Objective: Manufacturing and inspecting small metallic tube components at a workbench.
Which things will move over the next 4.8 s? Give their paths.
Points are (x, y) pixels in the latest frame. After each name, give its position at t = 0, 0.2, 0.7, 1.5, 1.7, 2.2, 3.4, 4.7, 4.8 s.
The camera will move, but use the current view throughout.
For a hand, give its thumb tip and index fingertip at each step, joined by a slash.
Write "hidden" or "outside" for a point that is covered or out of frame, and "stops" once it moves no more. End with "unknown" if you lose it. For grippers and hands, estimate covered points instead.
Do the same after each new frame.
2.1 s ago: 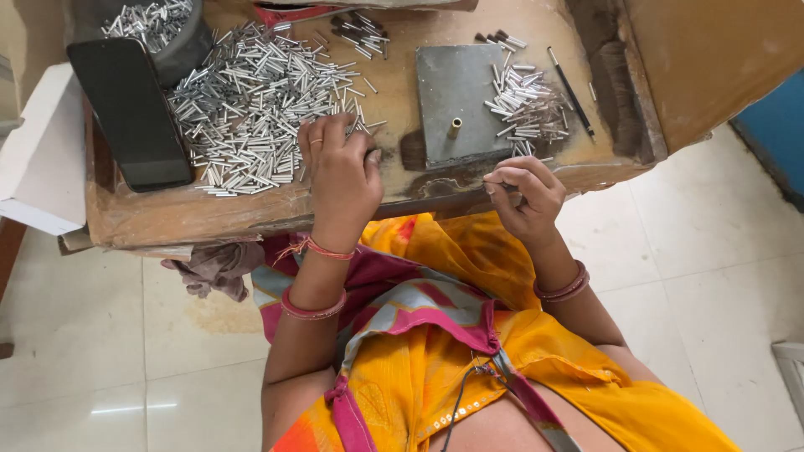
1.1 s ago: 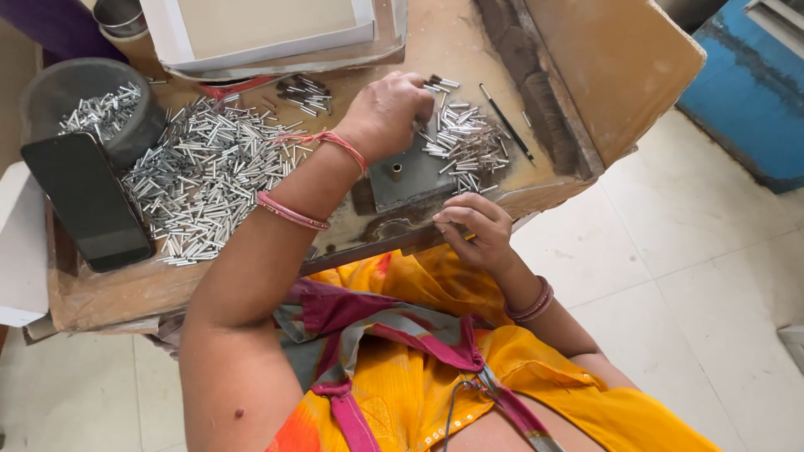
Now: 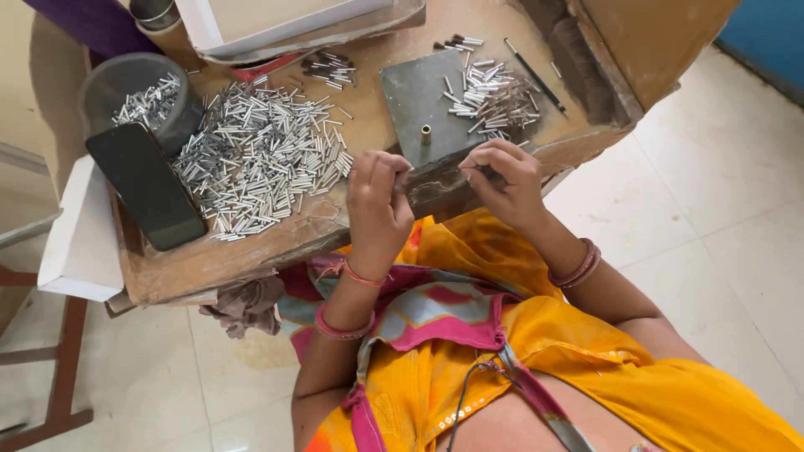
small silver tube: hidden hidden hidden (457, 209) (462, 212) (460, 211) (470, 227) hidden hidden
left hand: (399, 180)/(403, 169) (435, 187)/(443, 178) (450, 203)/(454, 194) (453, 214)/(440, 212) (459, 217)/(446, 215) (459, 216)/(446, 214) (471, 231)/(465, 225) (483, 230)/(478, 227) (484, 231)/(479, 227)
right hand: (467, 169)/(469, 163) (461, 181)/(456, 182) (468, 194)/(462, 196) (485, 211)/(479, 205) (483, 211)/(479, 206) (477, 216)/(472, 208) (488, 229)/(482, 223) stops

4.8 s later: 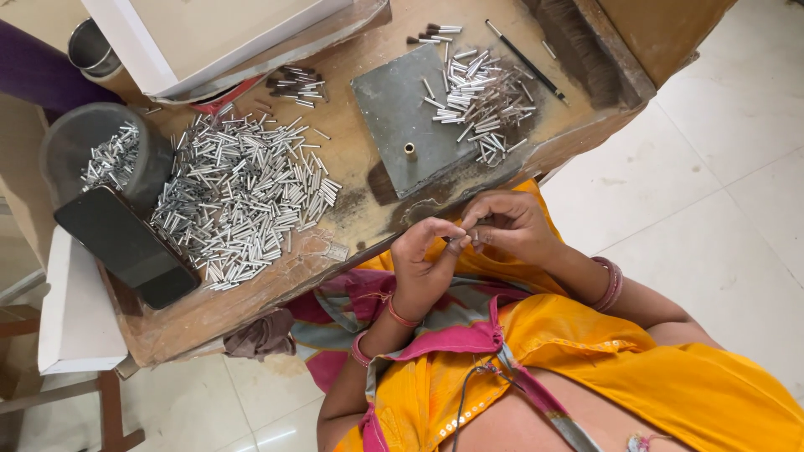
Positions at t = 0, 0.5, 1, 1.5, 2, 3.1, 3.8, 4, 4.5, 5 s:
small silver tube: hidden hidden (451, 231) (427, 222) hidden (337, 198) stops
left hand: (463, 236)/(457, 234) (461, 235)/(456, 231) (456, 230)/(450, 231) (429, 223)/(420, 224) (357, 202)/(350, 193) (461, 236)/(455, 232) (462, 236)/(454, 235) (461, 235)/(454, 232) (460, 238)/(454, 236) (458, 235)/(459, 229)

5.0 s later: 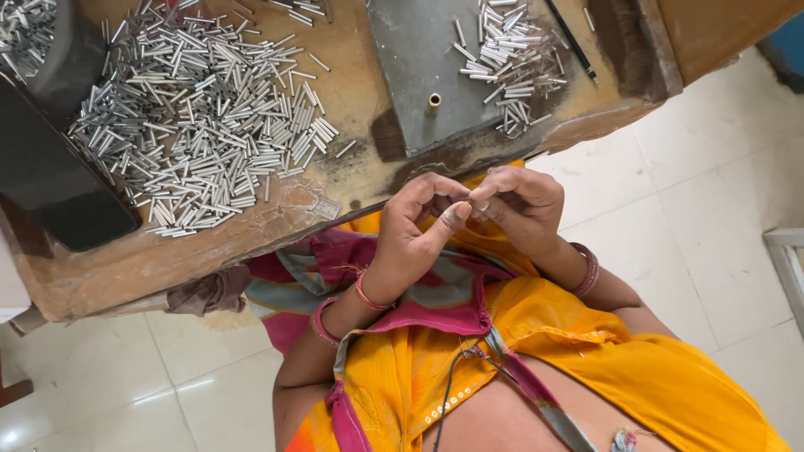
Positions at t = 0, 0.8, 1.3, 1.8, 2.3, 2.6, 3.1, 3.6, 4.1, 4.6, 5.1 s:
left hand: (466, 207)/(468, 200) (454, 194)/(450, 190) (432, 112)/(419, 96) (429, 111)/(419, 89) (427, 109)/(417, 90) (424, 107)/(414, 89) (433, 139)/(427, 137) (423, 175)/(421, 174) (326, 138)/(328, 127) (413, 168)/(423, 156) (434, 185)/(436, 169)
right hand: (480, 198)/(480, 194) (468, 190)/(467, 182) (444, 87)/(444, 80) (439, 108)/(421, 51) (445, 112)/(422, 73) (425, 89)/(423, 76) (459, 121)/(455, 121) (443, 176)/(435, 167) (455, 150)/(452, 146) (450, 156)/(448, 155) (459, 164)/(451, 162)

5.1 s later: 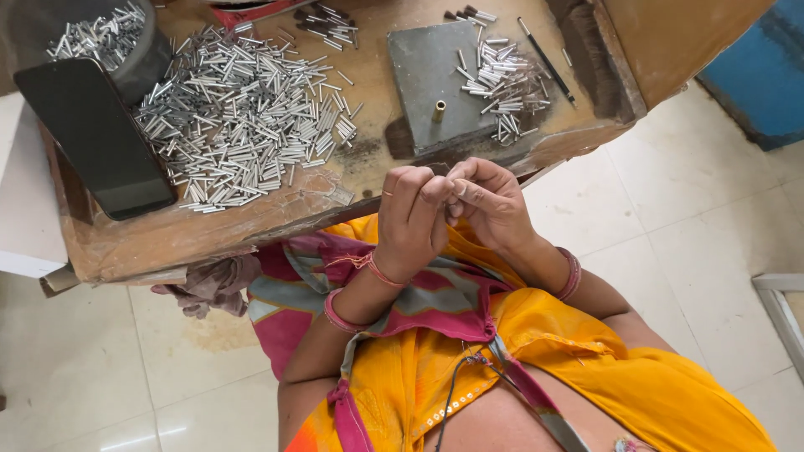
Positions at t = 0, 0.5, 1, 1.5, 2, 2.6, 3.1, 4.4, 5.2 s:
small silver tube: hidden hidden (459, 203) (458, 208) (462, 211) (456, 209) (463, 209) (468, 223) (468, 227)
left hand: (443, 194)/(445, 177) (446, 208)/(459, 188) (457, 210)/(445, 207) (457, 215)/(444, 211) (459, 218)/(446, 213) (456, 215)/(446, 214) (461, 214)/(453, 212) (466, 231)/(460, 226) (467, 233)/(463, 228)
right hand: (464, 182)/(457, 181) (475, 201)/(464, 191) (487, 204)/(477, 199) (481, 213)/(473, 205) (483, 212)/(478, 206) (474, 216)/(469, 207) (478, 213)/(474, 204) (482, 221)/(478, 215) (478, 222)/(477, 217)

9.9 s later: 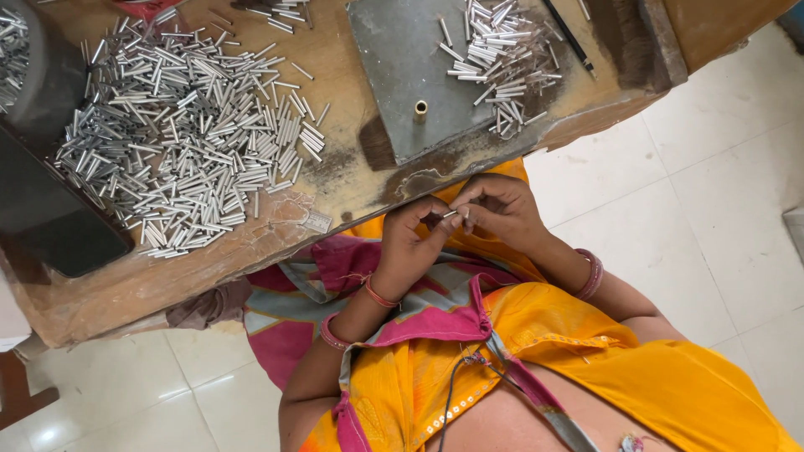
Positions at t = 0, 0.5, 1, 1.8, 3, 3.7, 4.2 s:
right hand: (465, 208)/(458, 207) (468, 212)/(458, 213) (471, 214)/(460, 213) (470, 216)/(463, 215) (472, 221)/(466, 221) (471, 226)/(465, 212) (474, 222)/(470, 215)

